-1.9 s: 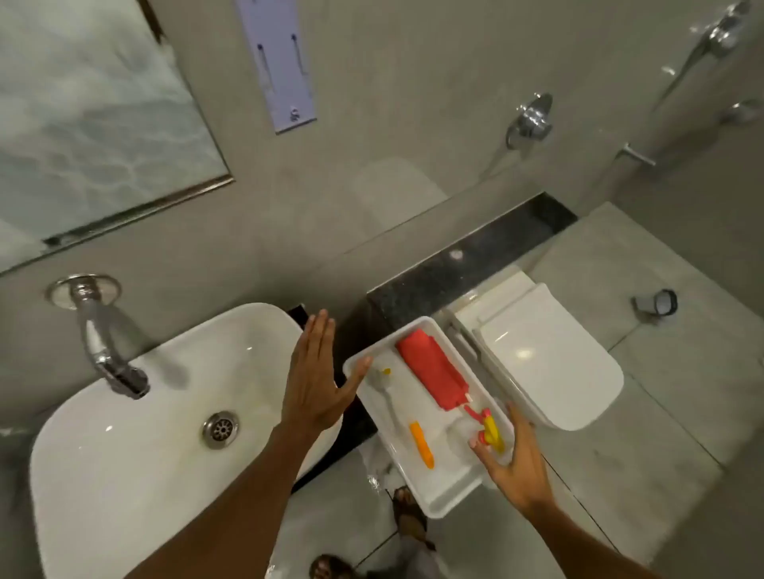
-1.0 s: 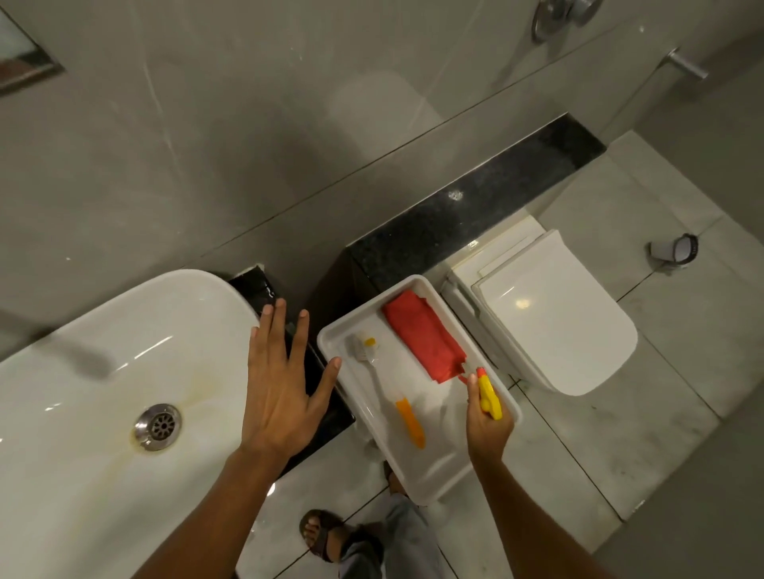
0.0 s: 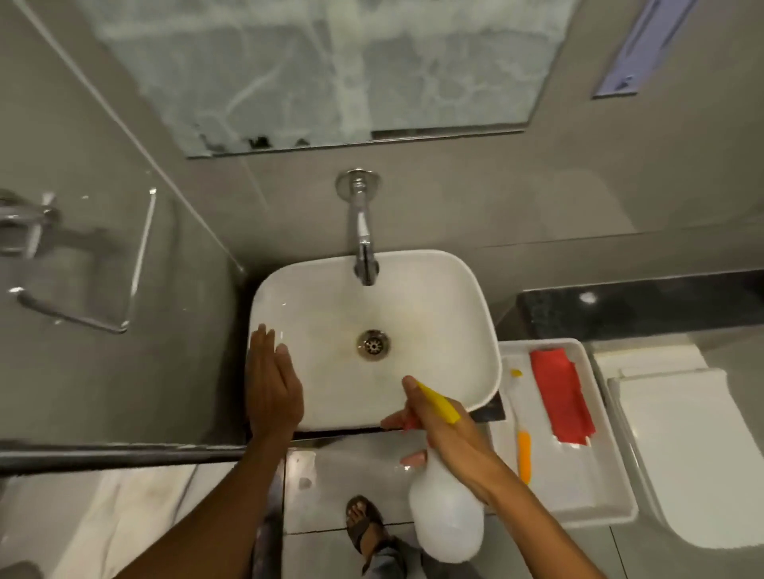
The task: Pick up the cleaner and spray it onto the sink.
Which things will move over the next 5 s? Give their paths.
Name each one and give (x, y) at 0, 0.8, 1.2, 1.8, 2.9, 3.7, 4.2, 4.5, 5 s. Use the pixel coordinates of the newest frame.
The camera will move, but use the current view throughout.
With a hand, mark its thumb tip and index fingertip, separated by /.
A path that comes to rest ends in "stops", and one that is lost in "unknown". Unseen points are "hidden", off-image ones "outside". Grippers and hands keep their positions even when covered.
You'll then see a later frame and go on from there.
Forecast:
white spray bottle with yellow and red trigger: (444, 489) (367, 445) (404, 435) (437, 530) (427, 444) (355, 443) (409, 424) (462, 450) (586, 466)
left hand: (281, 349)/(274, 334) (258, 351)/(254, 337) (258, 349)/(255, 337) (263, 349)/(253, 335) (259, 347)/(254, 336) (261, 350)/(249, 338) (266, 349)/(250, 336) (276, 347)/(255, 336) (447, 359)/(422, 327)
right hand: (409, 378)/(392, 414) (357, 344)/(347, 370) (423, 347)/(405, 371) (410, 413)/(410, 436) (429, 351)/(421, 380) (338, 351)/(340, 367) (416, 329)/(407, 353) (471, 355)/(460, 378) (598, 398)/(581, 400)

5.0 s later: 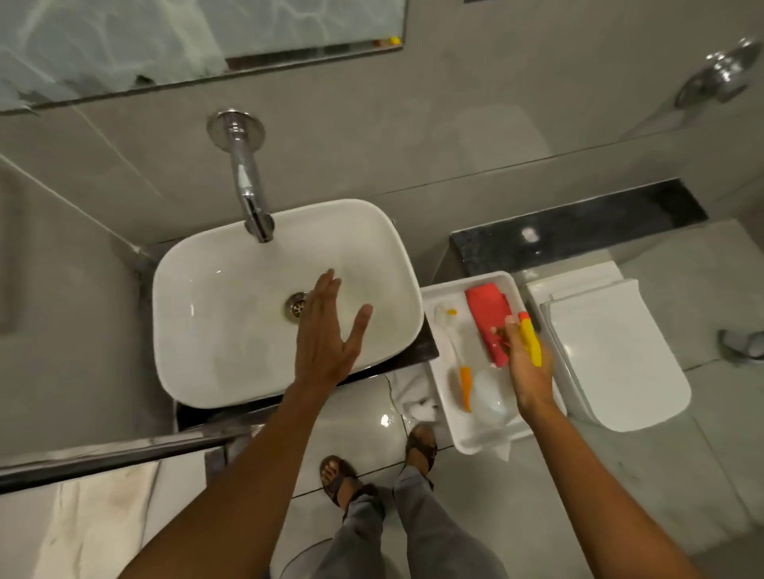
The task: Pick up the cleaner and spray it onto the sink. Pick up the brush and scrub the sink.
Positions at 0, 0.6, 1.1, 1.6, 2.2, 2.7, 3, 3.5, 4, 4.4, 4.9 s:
white spray bottle with yellow and red trigger: (501, 382) (520, 371) (519, 382) (515, 388) stops
white scrub brush with orange handle: (458, 358) (458, 358) (458, 358) (458, 358) (458, 352) (479, 304) (370, 301) (264, 307) (301, 376) (300, 282) (296, 320)
left hand: (364, 306)/(338, 279) (450, 305)/(426, 263) (445, 304)/(425, 264) (447, 304)/(424, 264) (448, 306)/(425, 267) (323, 320)/(291, 289) (188, 322)/(148, 309) (175, 325)/(145, 315) (168, 326)/(147, 317) (169, 324)/(151, 317) (172, 326)/(155, 317)
right hand: (511, 318)/(499, 324) (516, 345)/(521, 348) (519, 374)/(523, 382) (480, 391)/(488, 411) (461, 378)/(466, 378) (491, 327)/(473, 338) (385, 328)/(388, 351) (270, 322)/(281, 321) (319, 393)/(315, 386) (302, 292)/(320, 292) (300, 323)/(327, 335)

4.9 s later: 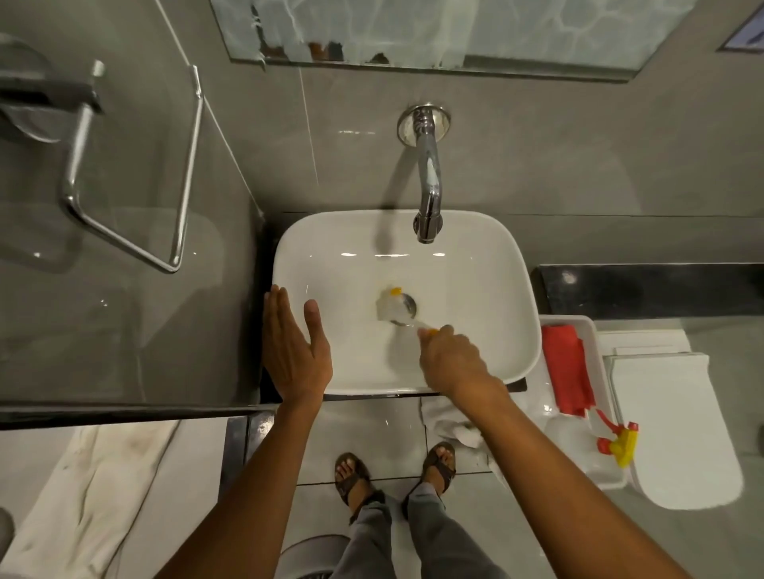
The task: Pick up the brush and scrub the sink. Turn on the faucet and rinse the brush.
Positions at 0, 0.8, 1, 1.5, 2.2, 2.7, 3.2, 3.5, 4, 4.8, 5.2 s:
white scrub brush with orange handle: (415, 325) (381, 267) (496, 311) (343, 321) (346, 361) (495, 311) (347, 363) (375, 357) (465, 326) (469, 324) (459, 342)
chrome faucet knob: (427, 227) (427, 227) (427, 227) (427, 227) (427, 227) (427, 227) (427, 227) (427, 227) (427, 227) (426, 207) (427, 221)
left hand: (311, 304)/(279, 288) (307, 304)/(279, 291) (308, 304)/(280, 289) (307, 303)/(280, 289) (307, 303)/(280, 290) (307, 304)/(281, 289) (310, 306)/(282, 290) (317, 305)/(286, 288) (394, 265)/(368, 253) (442, 218)/(422, 227) (438, 231)/(421, 237)
right hand: (426, 329)/(442, 347) (399, 280)/(414, 284) (516, 333)/(522, 335) (363, 346)/(358, 344) (365, 386)/(365, 383) (513, 331)/(514, 329) (360, 377)/(366, 382) (383, 364)/(388, 391) (464, 338)/(463, 362) (456, 329)/(460, 351) (456, 346)/(458, 363)

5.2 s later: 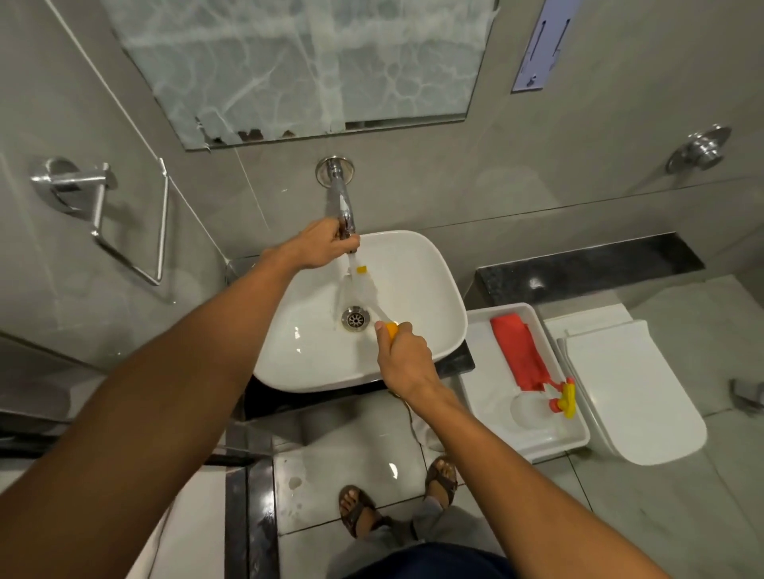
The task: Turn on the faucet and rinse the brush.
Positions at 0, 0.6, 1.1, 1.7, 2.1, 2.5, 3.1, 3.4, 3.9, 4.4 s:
white scrub brush with orange handle: (377, 313) (372, 326) (377, 319) (373, 327) (381, 330) (380, 320) (384, 320) (385, 321) (383, 321) (412, 312)
left hand: (357, 242)/(346, 249) (357, 241)/(345, 247) (356, 241)/(344, 247) (356, 240)/(344, 246) (355, 240)/(343, 247) (356, 240)/(342, 247) (360, 237)/(353, 244) (361, 235)/(353, 241) (366, 234)/(337, 243) (338, 235)/(335, 266)
right hand: (382, 321)/(393, 339) (388, 330)/(384, 356) (383, 326)/(402, 342) (385, 330)/(391, 360) (400, 334)/(391, 361) (400, 323)/(392, 356) (400, 327)/(398, 351) (401, 333)/(400, 355) (398, 329)/(397, 353) (429, 319)/(429, 346)

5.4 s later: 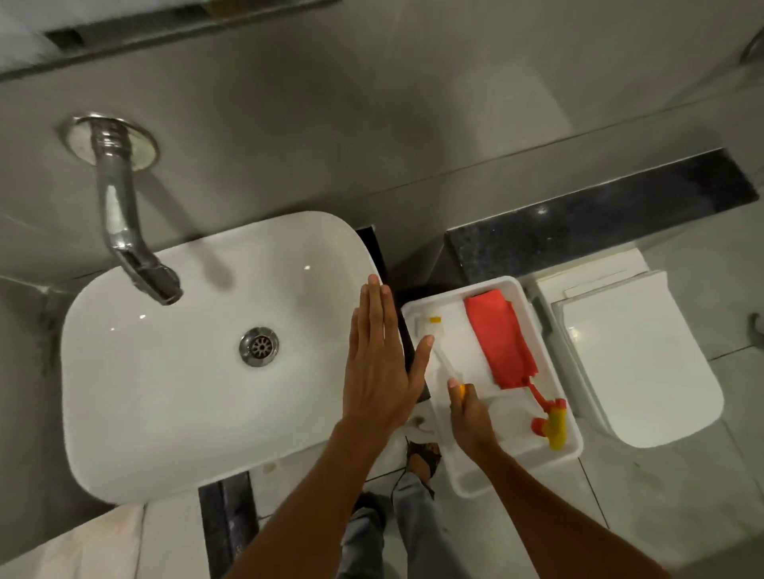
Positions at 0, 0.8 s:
right hand: (454, 383)/(452, 400) (448, 385)/(462, 383)

